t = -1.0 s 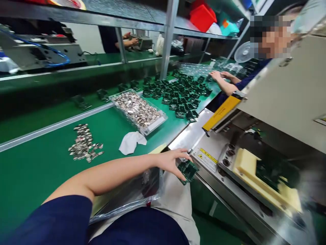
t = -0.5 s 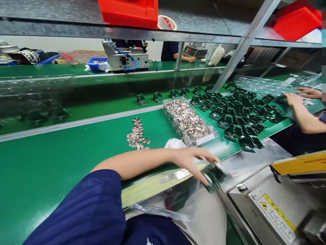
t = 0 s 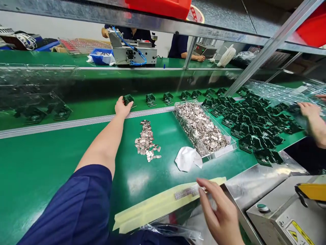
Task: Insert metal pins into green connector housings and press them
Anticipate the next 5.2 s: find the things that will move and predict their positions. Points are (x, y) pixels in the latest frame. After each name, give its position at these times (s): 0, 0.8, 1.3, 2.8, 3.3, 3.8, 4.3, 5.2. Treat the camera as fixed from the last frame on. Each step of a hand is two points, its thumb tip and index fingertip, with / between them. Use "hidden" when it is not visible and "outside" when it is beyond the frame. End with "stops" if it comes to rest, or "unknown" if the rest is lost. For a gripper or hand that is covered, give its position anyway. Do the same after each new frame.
green connector housing: (128, 100) (137, 99) stops
green connector housing: (61, 112) (50, 106) (74, 144) (171, 195) (168, 195) (171, 208) (208, 195) (202, 196)
small metal clip: hidden (167, 164) (155, 192) hidden hidden hidden hidden hidden
left hand: (133, 104)/(125, 96) (66, 110)/(49, 102) (88, 146)/(70, 136) (167, 198)/(167, 181) (165, 194)/(164, 179) (166, 203)/(166, 189) (202, 191)/(196, 177) (200, 197)/(199, 184)
right hand: (201, 193)/(197, 183) (166, 168)/(166, 165) (156, 193)/(159, 191) (173, 194)/(172, 196) (171, 194)/(171, 194) (171, 205)/(175, 207) (200, 215)/(196, 213) (191, 203)/(186, 215)

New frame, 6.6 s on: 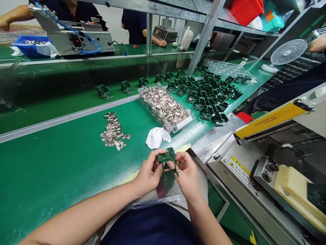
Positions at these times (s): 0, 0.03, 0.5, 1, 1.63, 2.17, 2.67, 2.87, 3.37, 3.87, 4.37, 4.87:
green connector housing: hidden hidden outside outside (216, 178) (204, 165) (90, 95) (98, 93) stops
green connector housing: (168, 161) (167, 161) outside outside (323, 201) stops
green connector housing: outside outside outside outside outside outside outside outside outside outside (39, 157) (63, 162)
small metal clip: hidden hidden hidden hidden hidden hidden hidden hidden (122, 170) (119, 194) (123, 184) (128, 187)
left hand: (165, 164)/(165, 153) (165, 164)/(166, 153) (277, 210)/(282, 184) outside (221, 195)/(225, 174) (200, 175)/(214, 159) (93, 95)/(79, 88) (84, 102)/(65, 94) outside (56, 152)/(39, 147) (79, 163)/(67, 142) (99, 165)/(83, 152)
right hand: (170, 162)/(176, 159) (171, 163)/(177, 157) outside outside unknown

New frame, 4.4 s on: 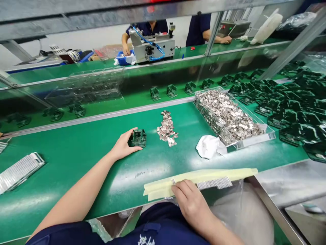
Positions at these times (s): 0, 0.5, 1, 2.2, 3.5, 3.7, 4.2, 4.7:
green connector housing: (138, 139) (150, 144) (185, 169) (186, 179) (217, 175) (218, 176) (222, 173) (230, 185)
small metal clip: (173, 182) (177, 187) (195, 185) hidden hidden hidden hidden hidden
left hand: (141, 147)/(136, 129) (160, 156)/(148, 141) (186, 178)/(184, 160) (186, 181)/(186, 169) (230, 184)/(219, 169) (230, 182)/(222, 168) (228, 178)/(220, 163) (228, 188)/(228, 173)
right hand: (178, 191)/(171, 191) (182, 196)/(176, 189) (200, 187)/(199, 192) (192, 180)/(193, 184) (216, 190)/(209, 199) (215, 191)/(210, 201) (229, 200)/(223, 200) (236, 190)/(235, 192)

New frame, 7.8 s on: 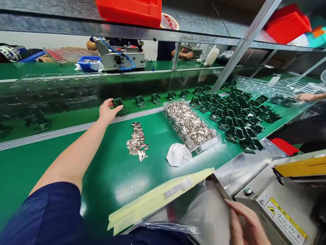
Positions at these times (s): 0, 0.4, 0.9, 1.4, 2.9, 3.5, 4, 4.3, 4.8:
green connector housing: (118, 105) (128, 103) stops
green connector housing: (38, 123) (38, 123) (34, 119) (76, 151) (171, 188) (172, 191) (172, 196) (172, 201) (172, 208)
small metal clip: hidden (145, 148) (152, 155) (150, 173) hidden hidden hidden hidden hidden
left hand: (124, 107)/(116, 100) (108, 116)/(96, 108) (48, 119)/(24, 117) (84, 149)/(72, 142) (171, 196)/(170, 175) (169, 192)/(169, 178) (169, 195)/(169, 180) (169, 199)/(169, 184) (170, 202)/(170, 188)
right hand: (220, 208)/(218, 198) (151, 153)/(146, 151) (154, 157)/(152, 158) (149, 174)/(152, 170) (174, 190)/(172, 193) (173, 190)/(175, 196) (172, 196)/(179, 199) (173, 200)/(179, 204) (171, 208)/(181, 210)

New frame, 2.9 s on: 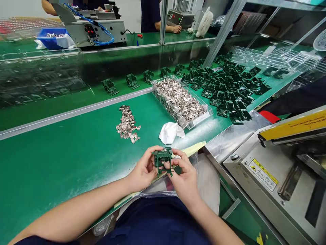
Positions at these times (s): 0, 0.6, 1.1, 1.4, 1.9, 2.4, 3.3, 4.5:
green connector housing: (163, 161) (164, 163) (163, 167) (164, 172) (164, 178) (178, 165) (194, 155) (186, 159)
metal pin strip: hidden hidden hidden hidden hidden (186, 176) (189, 162) hidden
left hand: (165, 169)/(163, 150) (163, 165)/(163, 154) (163, 168)/(162, 156) (163, 171)/(163, 159) (164, 174)/(163, 162) (177, 161)/(171, 149) (187, 153)/(182, 141) (181, 163)/(181, 149)
right hand: (167, 163)/(166, 166) (166, 164)/(169, 168) (165, 168)/(172, 170) (167, 172)/(173, 175) (165, 178)/(175, 179) (190, 175)/(189, 174) (174, 172)/(175, 182) (185, 159)/(185, 163)

